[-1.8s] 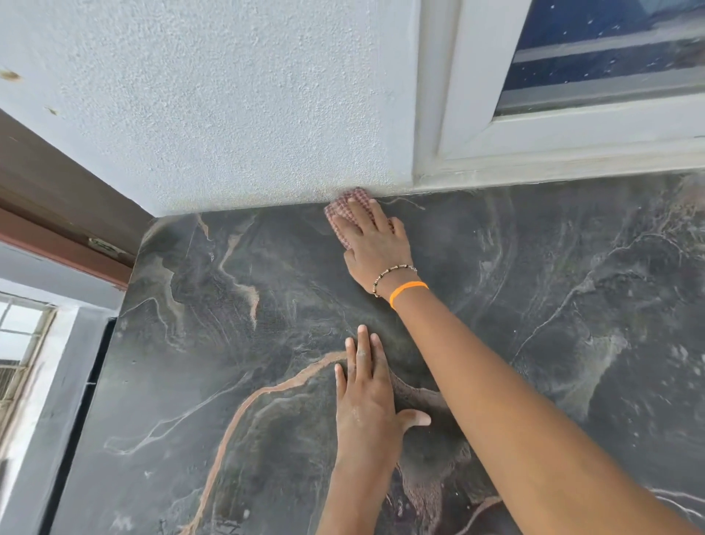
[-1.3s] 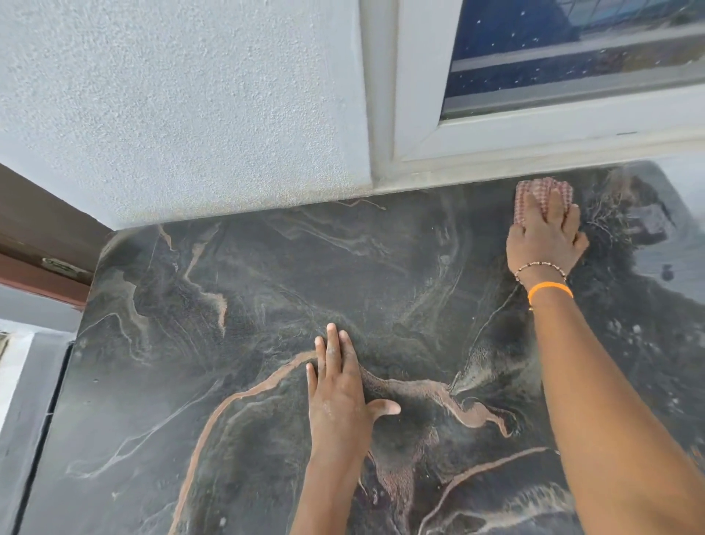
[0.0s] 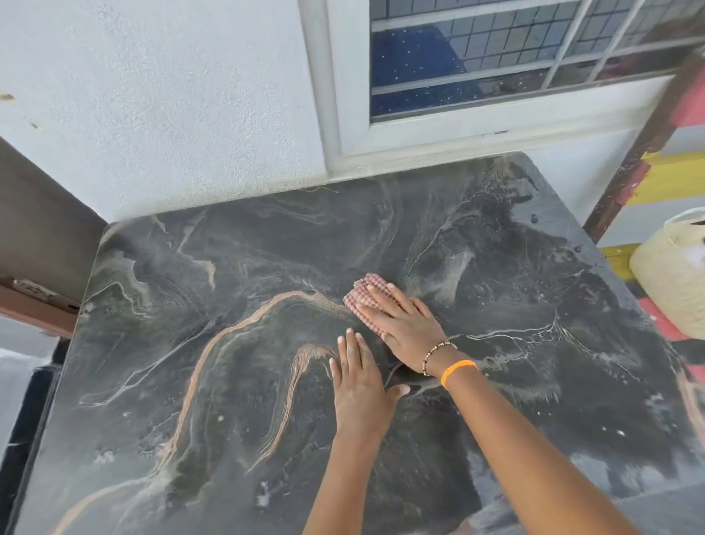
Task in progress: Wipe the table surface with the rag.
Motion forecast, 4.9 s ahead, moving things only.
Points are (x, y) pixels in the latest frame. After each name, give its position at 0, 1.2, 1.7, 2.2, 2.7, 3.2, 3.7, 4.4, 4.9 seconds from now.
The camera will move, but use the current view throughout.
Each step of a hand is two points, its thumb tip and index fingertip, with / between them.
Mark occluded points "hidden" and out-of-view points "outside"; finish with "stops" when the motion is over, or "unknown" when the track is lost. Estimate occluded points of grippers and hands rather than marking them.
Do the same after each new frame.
red checkered rag: (369, 298) (592, 275) (570, 214) (491, 230) (504, 174) (516, 152) (540, 154) (508, 153) (514, 185)
left hand: (404, 375)/(352, 328) (534, 334)/(474, 283) (556, 329)/(478, 278) (539, 308)/(465, 287) (512, 286)/(456, 239) (515, 286)/(456, 240) (517, 284)/(458, 234) (515, 285)/(456, 238) (515, 280)/(455, 240)
right hand: (390, 327)/(361, 298) (597, 306)/(584, 274) (554, 242)/(555, 214) (506, 258)/(484, 234) (491, 204)/(491, 174) (516, 176)/(508, 155) (515, 178)/(522, 155) (508, 181)/(502, 149) (512, 214)/(501, 187)

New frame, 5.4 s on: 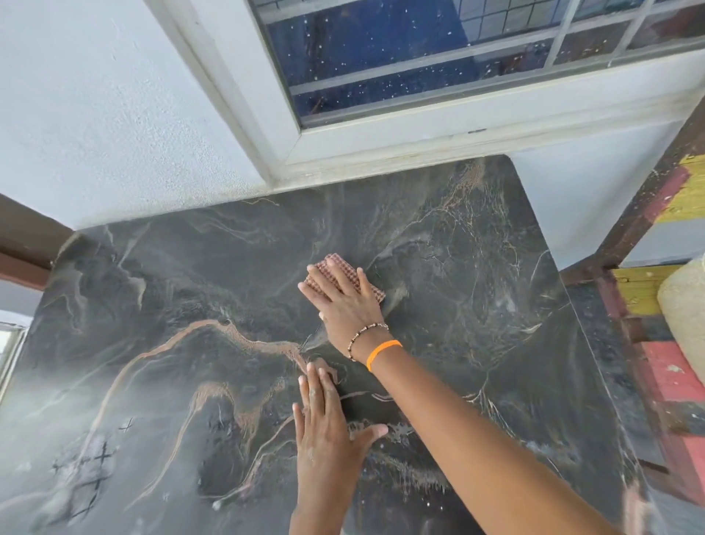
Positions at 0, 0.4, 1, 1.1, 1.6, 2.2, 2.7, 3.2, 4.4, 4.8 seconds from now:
red checkered rag: (342, 278) (537, 256) (286, 371) (302, 381) (574, 410) (440, 450) outside (372, 530) outside (343, 437)
left hand: (380, 410)/(307, 359) (416, 428)/(344, 365) (349, 502)/(288, 456) (359, 530)/(289, 468) outside/(319, 479) outside/(321, 519) outside/(351, 525) outside/(305, 530) outside outside
right hand: (320, 311)/(302, 280) (512, 282)/(520, 244) (270, 408)/(252, 374) (290, 421)/(269, 388) (538, 441)/(551, 389) (444, 493)/(416, 438) outside/(638, 513) outside/(338, 513) outside (342, 479)/(330, 424)

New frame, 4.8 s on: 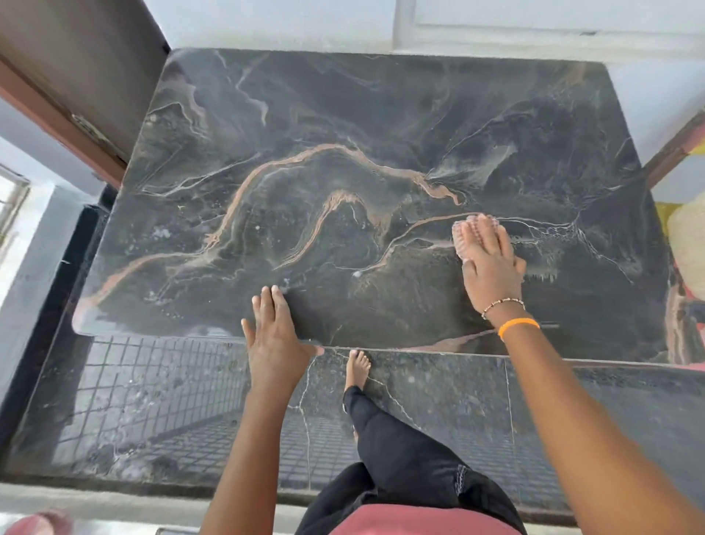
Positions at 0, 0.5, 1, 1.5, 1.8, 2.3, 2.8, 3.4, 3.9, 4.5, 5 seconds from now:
red checkered rag: (476, 231) (297, 269) (409, 158) (269, 194) (339, 156) (134, 155) (263, 170) (89, 230) (318, 236) (76, 277) (201, 299)
left hand: (320, 342)/(270, 286) (288, 314)/(238, 257) (290, 289)/(242, 236) (282, 267)/(241, 231) (217, 247)/(181, 214) (86, 267)/(89, 243) (80, 259)/(101, 237) (68, 299)/(88, 278) (65, 328)/(83, 300) (63, 364)/(82, 328) (76, 383)/(89, 338)
right hand: (469, 262)/(461, 224) (311, 306)/(278, 285) (395, 191)/(395, 151) (285, 225)/(253, 198) (328, 183)/(330, 145) (124, 186)/(117, 155) (260, 194)/(259, 163) (81, 265)/(77, 242) (306, 266)/(316, 227) (59, 323)/(58, 291) (201, 337)/(194, 299)

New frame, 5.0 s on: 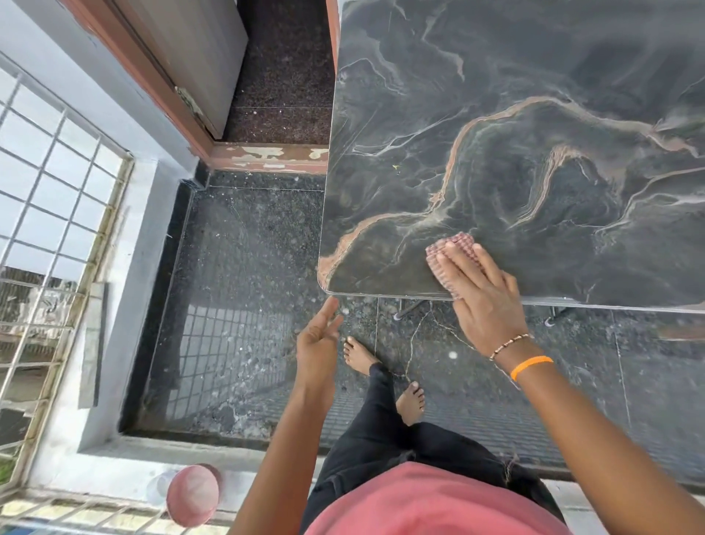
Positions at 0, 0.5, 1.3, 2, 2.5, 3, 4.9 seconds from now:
red checkered rag: (453, 258) (465, 243) outside (666, 218) outside outside (354, 298)
left hand: (336, 339)/(337, 297) (357, 339)/(350, 294) (476, 316)/(487, 293) (554, 312)/(562, 252) (602, 321)/(632, 246) (656, 322)/(670, 239) (389, 415)/(357, 390)
right hand: (460, 296)/(439, 258) (431, 273)/(450, 239) (677, 308)/(689, 271) (650, 249)/(646, 207) (686, 286)/(704, 242) outside (352, 284)/(355, 293)

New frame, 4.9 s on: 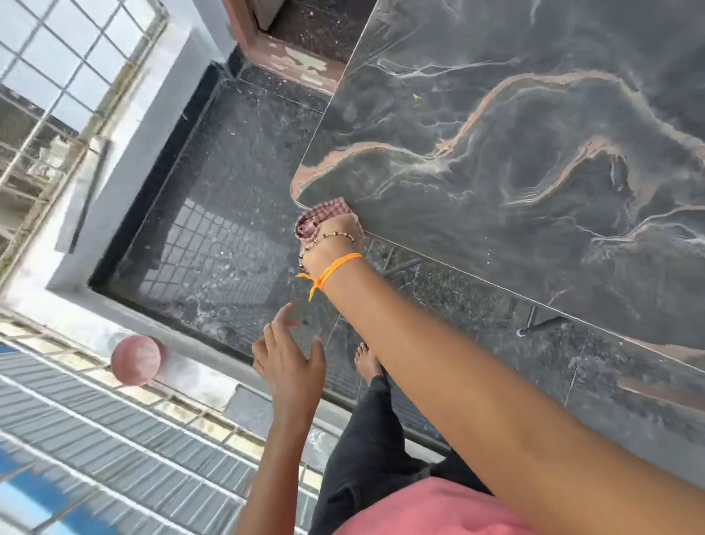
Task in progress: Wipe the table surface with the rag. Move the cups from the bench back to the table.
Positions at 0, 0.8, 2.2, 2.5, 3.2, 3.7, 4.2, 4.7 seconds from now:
red checkered rag: (323, 221) (380, 204) outside outside outside outside outside outside
left hand: (315, 341)/(293, 308) (382, 325)/(373, 286) outside outside outside outside outside outside
right hand: (327, 207)/(324, 215) (388, 245)/(370, 195) outside outside outside outside outside outside

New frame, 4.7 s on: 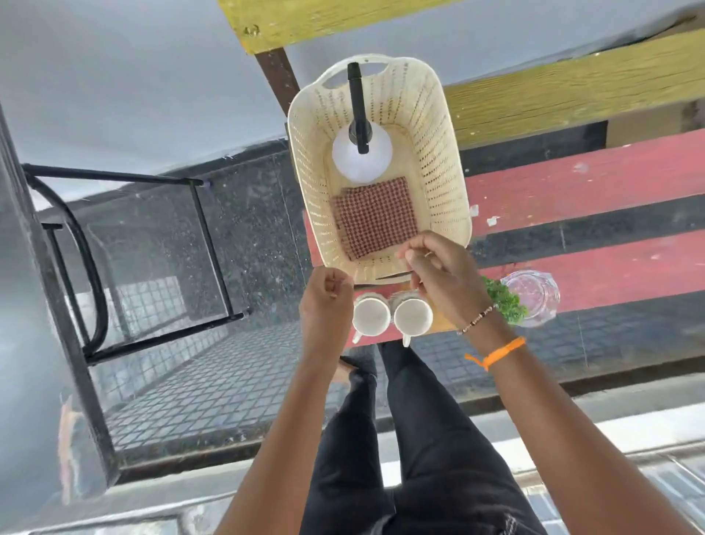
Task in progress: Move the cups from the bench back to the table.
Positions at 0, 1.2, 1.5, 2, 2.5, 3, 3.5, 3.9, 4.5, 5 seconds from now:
white ceramic cup: (371, 315) (185, 415) outside outside outside outside outside outside outside outside
white ceramic cup: (412, 315) (258, 377) outside outside outside outside outside outside outside outside
left hand: (345, 278)/(348, 276) (194, 439)/(208, 471) outside outside outside outside outside outside outside outside
right hand: (411, 252)/(399, 258) (255, 402)/(247, 448) outside outside outside outside outside outside outside outside

